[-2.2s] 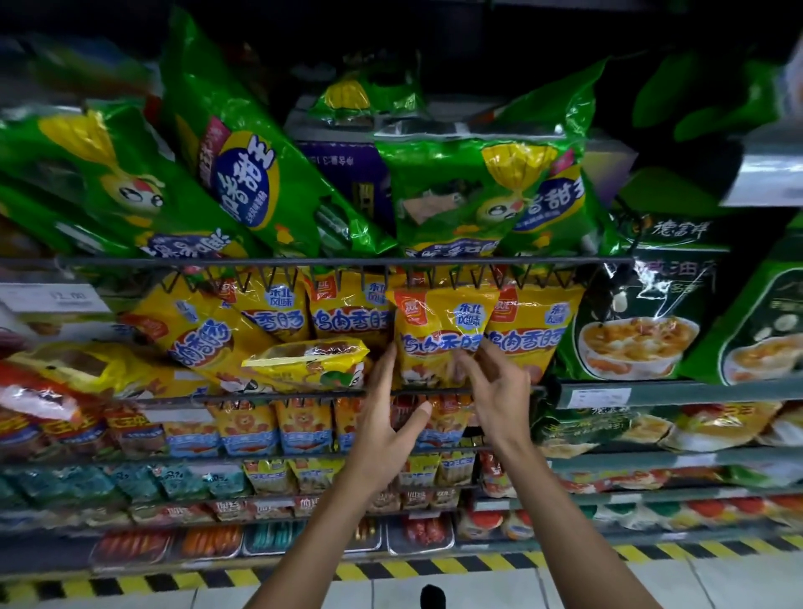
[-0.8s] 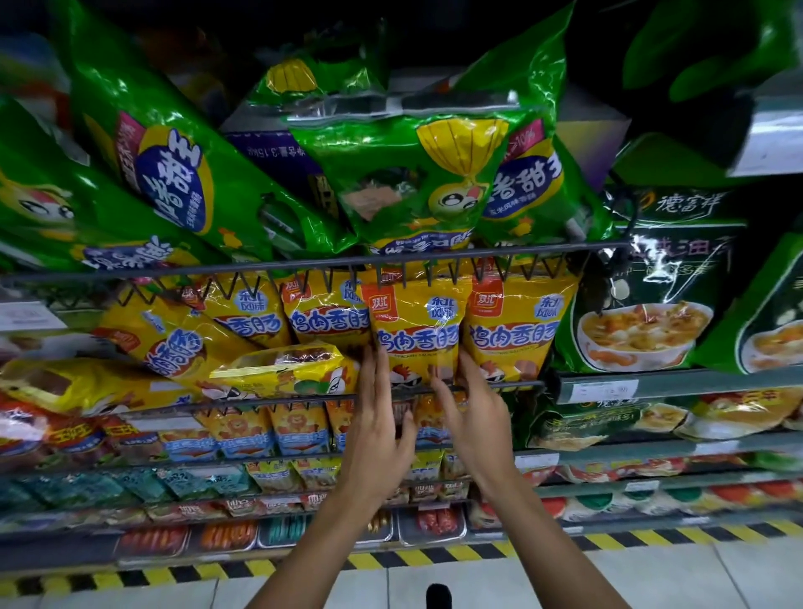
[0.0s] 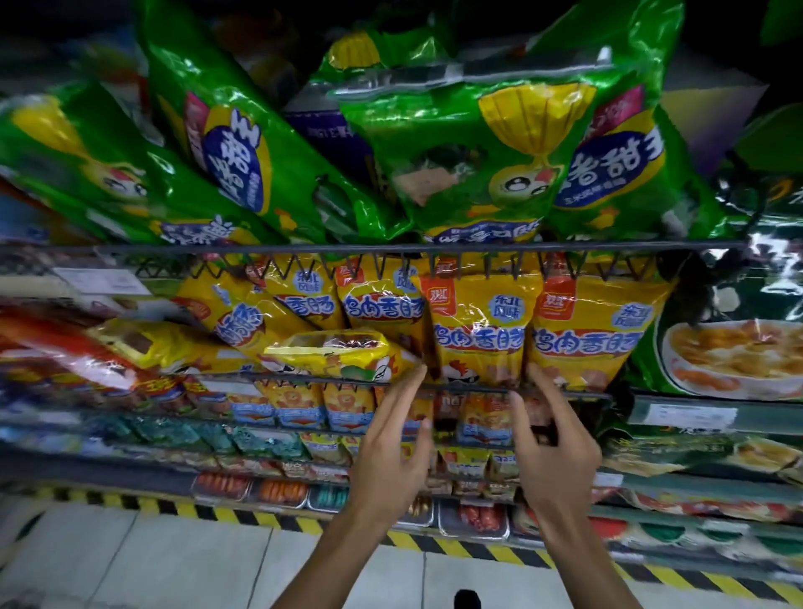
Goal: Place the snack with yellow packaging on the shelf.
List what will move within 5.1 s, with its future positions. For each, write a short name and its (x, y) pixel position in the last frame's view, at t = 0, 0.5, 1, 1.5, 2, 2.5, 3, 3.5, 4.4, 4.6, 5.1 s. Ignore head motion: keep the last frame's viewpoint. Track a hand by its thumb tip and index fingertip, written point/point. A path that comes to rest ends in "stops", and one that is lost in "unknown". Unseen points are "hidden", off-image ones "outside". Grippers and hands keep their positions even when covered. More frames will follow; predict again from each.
yellow chicken sausage pack: (336, 355) (336, 355) (341, 331) (329, 374) (343, 410) (358, 447) (348, 413) (363, 311) (386, 332) (381, 338) (380, 321)
left hand: (432, 416)/(427, 364) (336, 400)/(294, 359) (323, 364)/(323, 347) (316, 393)/(317, 365) (286, 433)/(331, 396) (322, 462)/(330, 393) (330, 445)/(335, 407) (343, 338)/(334, 295) (366, 347)/(353, 322) (340, 362)/(323, 326) (367, 321)/(355, 270)
right hand: (511, 396)/(530, 367) (384, 407)/(405, 347) (380, 367)/(395, 321) (393, 411)/(450, 367) (372, 448)/(404, 420) (382, 422)/(408, 388) (360, 425)/(375, 384) (376, 329)/(385, 329) (400, 352)/(417, 342) (418, 381)/(429, 346) (396, 349)/(413, 298)

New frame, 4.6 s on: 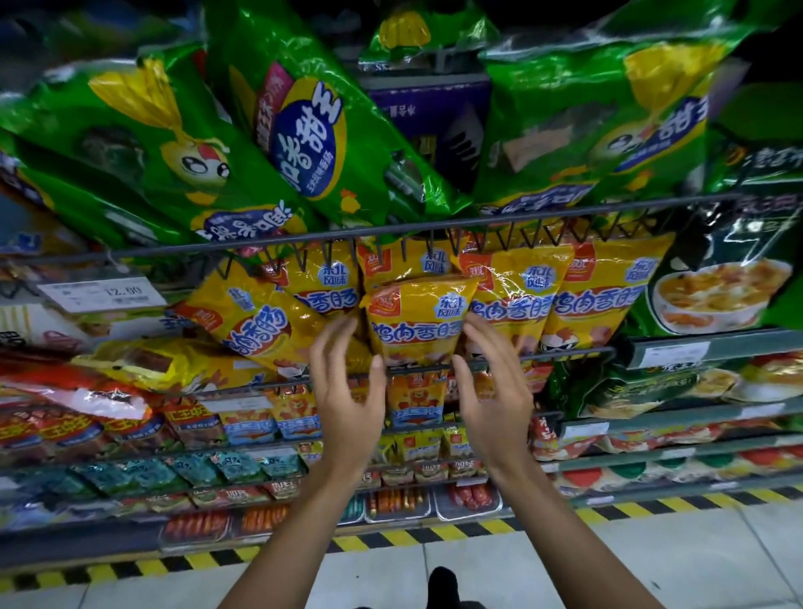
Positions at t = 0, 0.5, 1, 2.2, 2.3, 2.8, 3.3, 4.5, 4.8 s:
yellow chicken sausage pack: (419, 321) (415, 305) (410, 309) stops
yellow chicken sausage pack: (256, 326) (256, 326) (256, 326) (256, 326) (256, 326) (261, 331) (277, 334) (316, 322) (307, 327)
left hand: (376, 352)/(353, 319) (397, 308)/(384, 257) (390, 338)/(369, 318) (268, 392)/(241, 354) (252, 389)/(226, 350) (230, 396)/(221, 353) (267, 381)/(249, 340) (282, 361)/(295, 352) (285, 373)/(263, 330)
right hand: (459, 358)/(468, 322) (431, 331)/(445, 278) (432, 356)/(447, 332) (313, 372)/(324, 318) (290, 365)/(312, 307) (288, 349)/(307, 315) (306, 357)/(327, 326) (333, 375)/(344, 339) (333, 363)/(350, 315)

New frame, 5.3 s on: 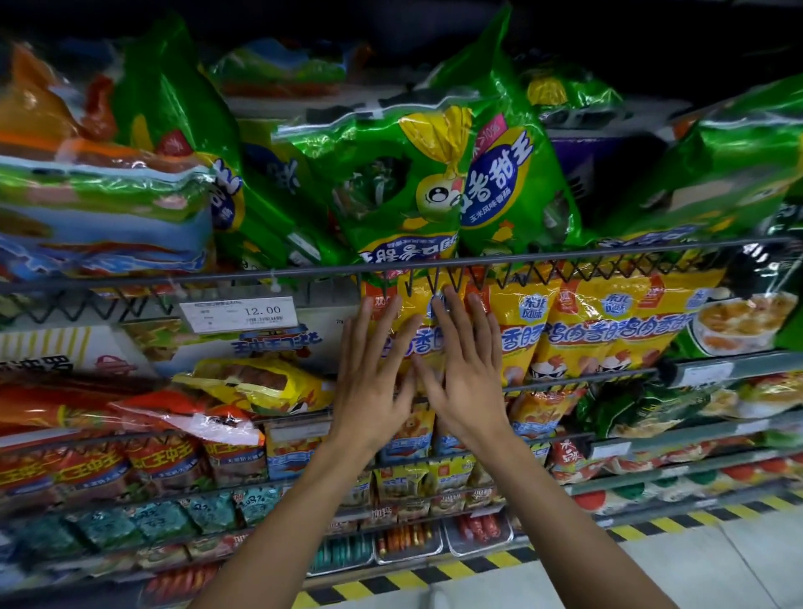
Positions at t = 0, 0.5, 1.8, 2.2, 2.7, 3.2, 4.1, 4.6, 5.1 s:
yellow chicken sausage pack: (255, 384) (255, 384) (347, 405) (417, 399) (336, 404) (324, 419) (307, 352) (318, 354) (304, 356)
left hand: (416, 363)/(412, 313) (362, 434)/(367, 387) (284, 446)/(276, 447) (308, 439)/(261, 478) (325, 443)/(310, 415) (305, 413)/(304, 399) (282, 395)/(263, 356) (289, 378)/(285, 359) (280, 373)/(278, 356)
right hand: (417, 351)/(443, 298) (411, 405)/(420, 352) (344, 425)/(331, 403) (421, 423)/(414, 419) (356, 436)/(331, 422) (381, 432)/(392, 397) (328, 376)/(323, 367) (326, 372)/(342, 374) (318, 357)/(345, 328)

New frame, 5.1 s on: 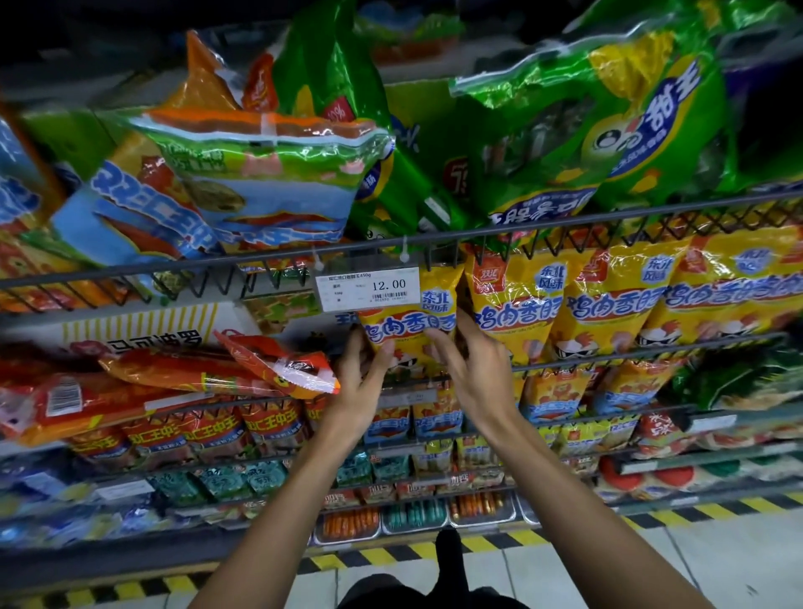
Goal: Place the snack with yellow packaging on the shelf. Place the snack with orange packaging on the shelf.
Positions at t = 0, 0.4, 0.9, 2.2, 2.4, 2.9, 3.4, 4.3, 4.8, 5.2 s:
orange sausage pack: (279, 365) (279, 365) (279, 365) (279, 365) (279, 365) (295, 362) (219, 375) (288, 350) (308, 328) (321, 325)
left hand: (392, 341)/(383, 326) (395, 338)/(383, 314) (396, 369)/(370, 316) (343, 425)/(346, 393) (273, 418)/(265, 387) (270, 384)/(247, 326) (250, 394)/(245, 352) (301, 384)/(288, 353) (296, 351)/(303, 336) (304, 346)/(302, 352)
right hand: (432, 324)/(448, 296) (446, 344)/(453, 316) (421, 383)/(452, 328) (378, 406)/(381, 353) (317, 412)/(332, 344) (322, 384)/(323, 360) (281, 401)/(272, 394) (315, 361)/(339, 378) (334, 344)/(368, 307) (358, 363)/(373, 317)

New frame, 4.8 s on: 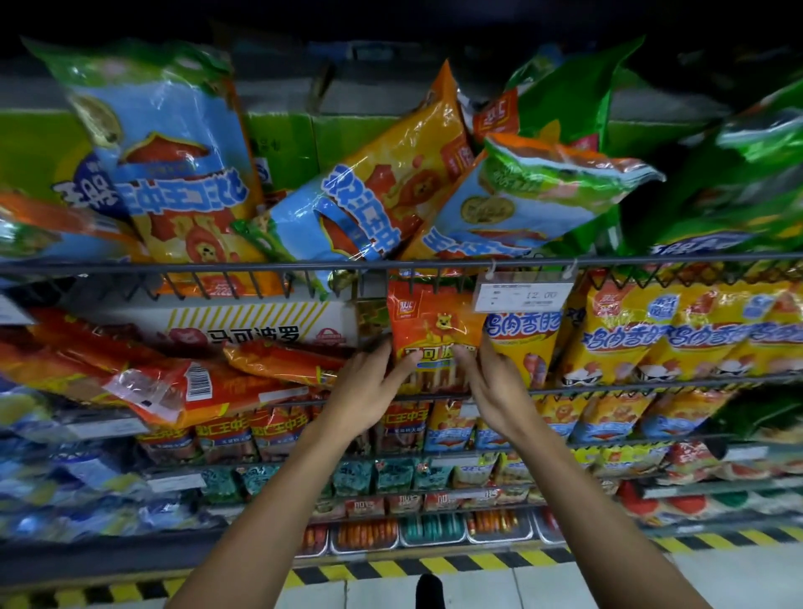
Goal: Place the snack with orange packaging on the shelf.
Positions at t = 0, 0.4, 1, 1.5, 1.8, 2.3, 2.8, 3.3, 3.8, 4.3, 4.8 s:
orange sausage pack: (286, 364) (286, 364) (286, 364) (286, 364) (286, 364) (286, 364) (290, 358) (314, 346) (338, 365) (357, 346) (349, 334)
left hand: (419, 354)/(409, 340) (413, 350)/(401, 356) (410, 345)/(409, 352) (410, 366)/(393, 316) (425, 383)/(425, 327) (303, 436)/(314, 399) (298, 437)/(309, 396) (308, 403)/(285, 349) (315, 412)/(309, 374) (327, 360)/(332, 346) (327, 367)/(320, 344)
right hand: (455, 350)/(475, 317) (466, 371)/(485, 328) (471, 356)/(485, 320) (471, 378)/(486, 339) (443, 381)/(461, 330) (367, 406)/(361, 367) (324, 383)/(316, 343) (356, 385)/(367, 339) (352, 399)/(358, 368) (378, 368)/(382, 366) (375, 364)/(385, 345)

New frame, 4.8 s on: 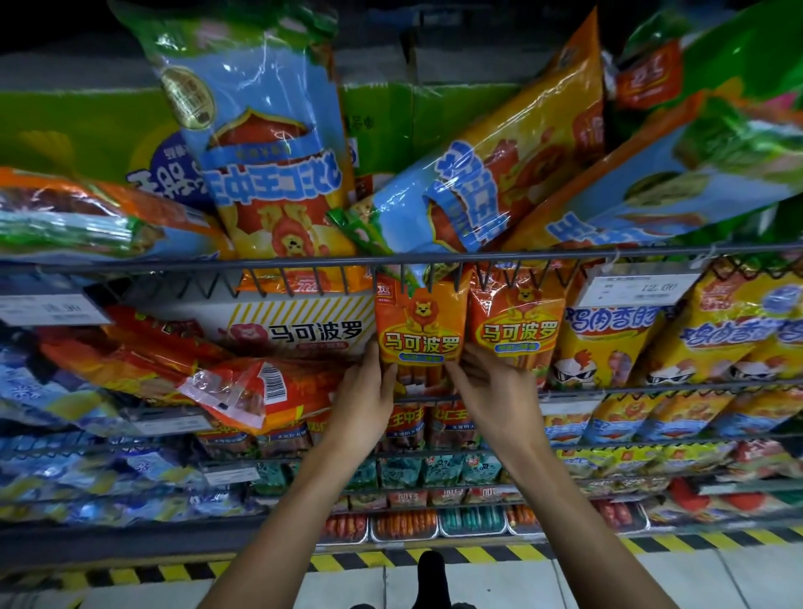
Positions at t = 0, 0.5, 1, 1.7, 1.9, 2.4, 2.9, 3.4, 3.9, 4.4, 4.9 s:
orange sausage pack: (260, 392) (260, 392) (260, 392) (260, 392) (257, 389) (332, 367) (304, 427) (373, 432) (336, 428) (296, 434) (307, 409)
left hand: (395, 365)/(385, 339) (417, 382)/(414, 332) (425, 395)/(423, 340) (273, 458)/(281, 435) (242, 440)/(231, 409) (251, 423)/(239, 366) (288, 457)/(300, 404) (247, 506)/(266, 439) (315, 466)/(313, 438) (276, 421)/(282, 397) (287, 439)/(283, 396)
right hand: (450, 362)/(458, 341) (434, 377)/(449, 328) (440, 381)/(464, 326) (373, 421)/(375, 362) (291, 432)/(298, 359) (336, 391)/(333, 356) (323, 409)/(323, 414) (420, 413)/(395, 407) (391, 452)/(359, 440) (351, 451)/(368, 377) (326, 421)/(323, 388)

